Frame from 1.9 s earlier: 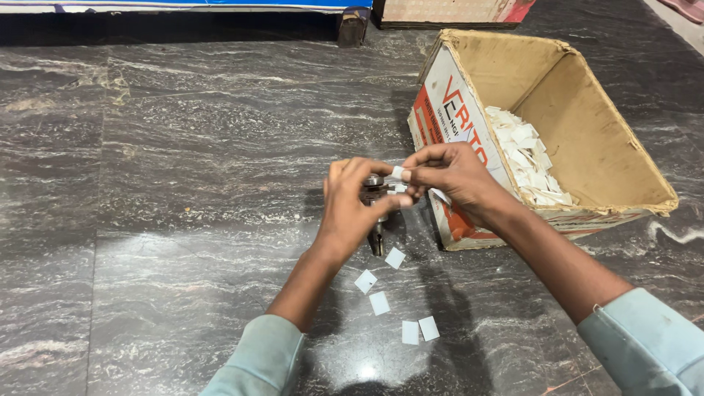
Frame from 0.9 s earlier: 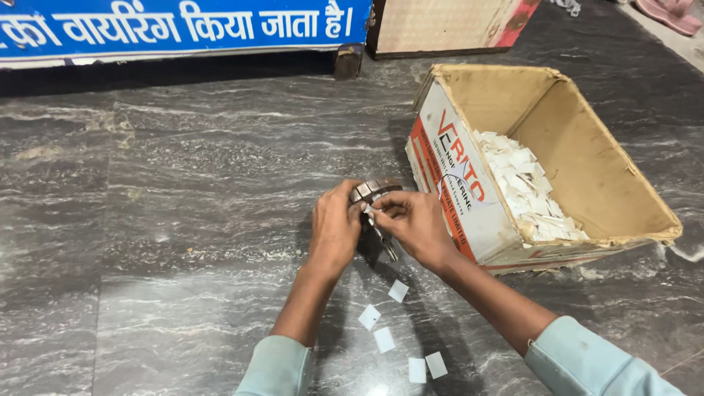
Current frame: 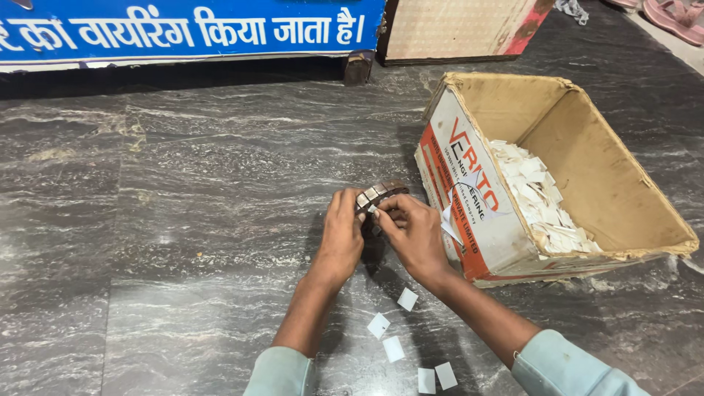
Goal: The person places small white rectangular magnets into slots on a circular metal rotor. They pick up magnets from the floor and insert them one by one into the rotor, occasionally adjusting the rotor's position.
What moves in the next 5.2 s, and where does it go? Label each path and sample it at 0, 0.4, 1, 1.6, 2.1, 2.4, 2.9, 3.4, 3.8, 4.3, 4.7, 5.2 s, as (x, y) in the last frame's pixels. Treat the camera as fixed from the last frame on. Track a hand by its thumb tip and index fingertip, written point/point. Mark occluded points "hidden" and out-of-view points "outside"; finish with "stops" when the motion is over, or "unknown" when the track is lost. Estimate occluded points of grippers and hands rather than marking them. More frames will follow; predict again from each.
left hand: (355, 214)/(362, 197) (371, 210)/(371, 190) (367, 214)/(369, 190) (367, 213)/(369, 190) (360, 215)/(366, 190) (366, 213)/(366, 191) (385, 230)/(364, 191) (384, 217)/(366, 193) (386, 214)/(370, 194) (382, 215)/(369, 192) (377, 209)/(369, 190) (378, 208)/(371, 182)
right hand: (378, 213)/(381, 209) (386, 212)/(392, 210) (383, 212)/(386, 206) (384, 206)/(386, 206) (376, 216)/(383, 207) (376, 221)/(385, 203) (390, 217)/(378, 178) (390, 210)/(383, 178) (394, 210)/(389, 183) (390, 216)/(387, 186) (393, 210)/(389, 179) (392, 209)/(386, 179)

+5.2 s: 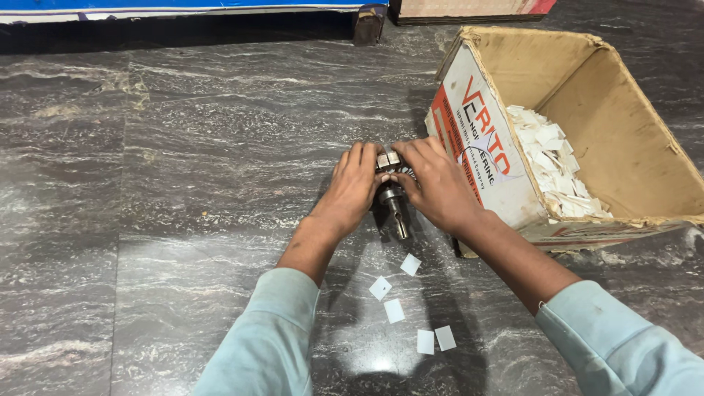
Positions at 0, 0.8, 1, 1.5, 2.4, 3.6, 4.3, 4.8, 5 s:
circular slotted metal rotor with shaft: (388, 171) (402, 191) (396, 207) (387, 216) (389, 214) (397, 207) stops
small white rectangular piece: hidden hidden (397, 197) (384, 204) hidden (398, 197) (393, 194) (391, 193) (399, 196)
left hand: (385, 176)/(379, 149) (401, 195)/(391, 184) (389, 216)/(386, 195) (372, 226)/(374, 204) (369, 218)/(385, 196) (393, 216)/(382, 193) stops
right hand: (399, 177)/(394, 145) (408, 200)/(409, 174) (409, 219)/(408, 187) (397, 223)/(396, 192) (402, 222)/(395, 197) (416, 205)/(402, 190) (394, 193)/(400, 187) (392, 192)/(401, 191) (404, 194)/(403, 192)

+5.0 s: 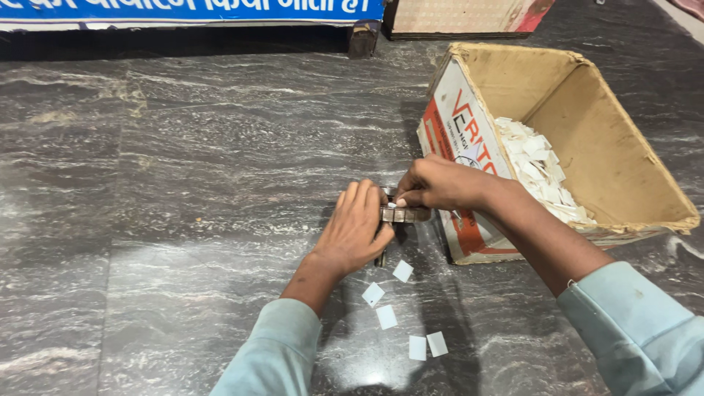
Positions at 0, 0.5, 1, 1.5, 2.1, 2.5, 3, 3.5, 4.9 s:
circular slotted metal rotor with shaft: (392, 215) (389, 216) (389, 216) (393, 217) (390, 216) (383, 200) (377, 181) stops
small white rectangular piece: (403, 271) (403, 271) (403, 271) (403, 271) (403, 271) (403, 271) (395, 268) hidden (389, 195)
left hand: (388, 224)/(377, 203) (385, 226)/(376, 204) (382, 225)/(376, 204) (387, 226)/(379, 208) (384, 224)/(376, 202) (367, 210)/(371, 184) (370, 193)/(340, 154) (361, 229)/(343, 221) (381, 193)/(378, 190)
right hand: (397, 202)/(396, 200) (402, 205)/(403, 207) (391, 202)/(402, 206) (392, 203)/(406, 209) (392, 198)/(397, 197) (403, 237)/(404, 227) (422, 269)/(409, 262) (402, 263)/(402, 258) (395, 194)/(392, 183)

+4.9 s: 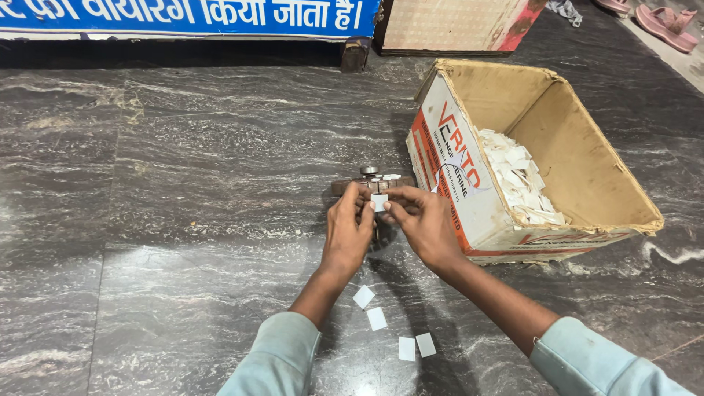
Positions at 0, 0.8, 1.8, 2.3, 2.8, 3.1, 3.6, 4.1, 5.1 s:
circular slotted metal rotor with shaft: (372, 186) (372, 186) (372, 186) (372, 186) (372, 186) (373, 191) (369, 196) (356, 237) (369, 234)
small white rectangular piece: (380, 202) (369, 209) (382, 211) (385, 213) (384, 211) (394, 207) (389, 210) (350, 205) hidden
left hand: (371, 201)/(369, 198) (365, 202)/(362, 199) (383, 212)/(384, 203) (383, 208)/(383, 209) (377, 212)/(376, 206) (365, 214)/(363, 174) (350, 201)/(356, 189) (324, 204)/(323, 201) (349, 215)/(345, 199)
right hand: (385, 202)/(382, 191) (381, 228)/(368, 196) (389, 217)/(387, 213) (382, 215)/(379, 213) (382, 212)/(381, 211) (395, 210)/(394, 204) (390, 210)/(390, 212) (356, 207)/(354, 203) (355, 197)/(355, 197)

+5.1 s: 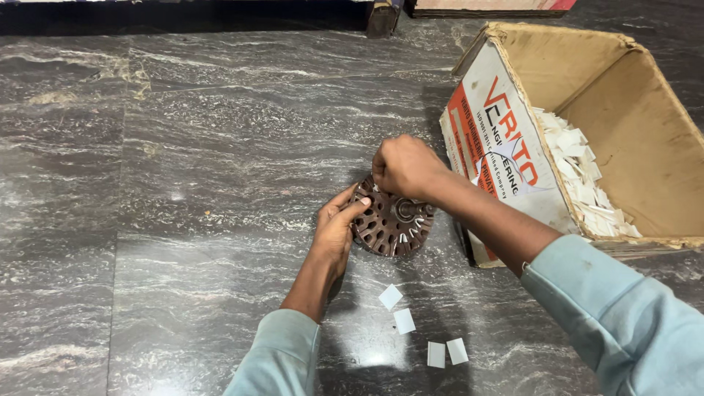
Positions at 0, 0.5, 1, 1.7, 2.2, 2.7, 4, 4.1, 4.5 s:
circular slotted metal rotor with shaft: (392, 219) (391, 218) (392, 219) (391, 213) (393, 216) (391, 220) (395, 232) stops
small white rectangular piece: hidden hidden hidden (378, 187) (384, 189) (382, 192) (384, 200) stops
left hand: (372, 199)/(367, 180) (371, 200)/(368, 180) (374, 205)/(369, 179) (360, 191)/(361, 177) (389, 185)/(368, 167) (381, 187)/(364, 181) (371, 190)/(371, 189) (372, 190)/(373, 190) (382, 193)/(369, 191)
right hand: (379, 180)/(378, 179) (380, 185)/(378, 178) (373, 186)/(377, 180) (376, 202)/(367, 160) (378, 189)/(370, 164) (379, 196)/(372, 169) (387, 204)/(385, 181) (388, 203)/(386, 181) (384, 207)/(387, 181)

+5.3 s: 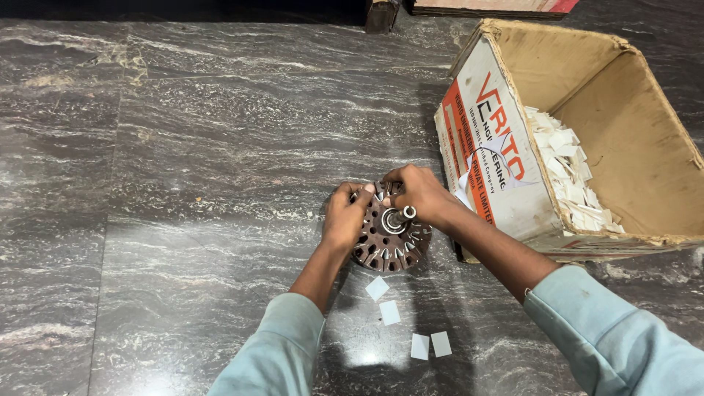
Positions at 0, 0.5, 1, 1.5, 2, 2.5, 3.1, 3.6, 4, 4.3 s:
circular slotted metal rotor with shaft: (389, 229) (391, 224) (387, 171) (410, 164) (410, 159) (417, 161) (410, 164) (391, 167) (394, 166) (401, 163)
small white rectangular piece: (376, 288) (376, 288) (376, 288) (376, 288) (376, 288) (370, 302) (371, 292) (372, 284) hidden hidden
left hand: (369, 187)/(365, 191) (371, 189)/(364, 183) (372, 169)/(367, 150) (403, 163)/(397, 139) (401, 158)/(398, 134) (408, 166)/(405, 138) (404, 164)/(399, 140) (344, 119)/(361, 119) (358, 125)/(360, 120) (391, 148)/(379, 141)
right hand: (378, 202)/(383, 176) (389, 199)/(391, 174) (394, 162)/(392, 127) (411, 164)/(429, 177) (395, 252)/(388, 242) (379, 293)/(367, 283) (381, 292)/(363, 285) (394, 276)/(373, 274) (389, 276)/(379, 271) (378, 274)/(376, 271)

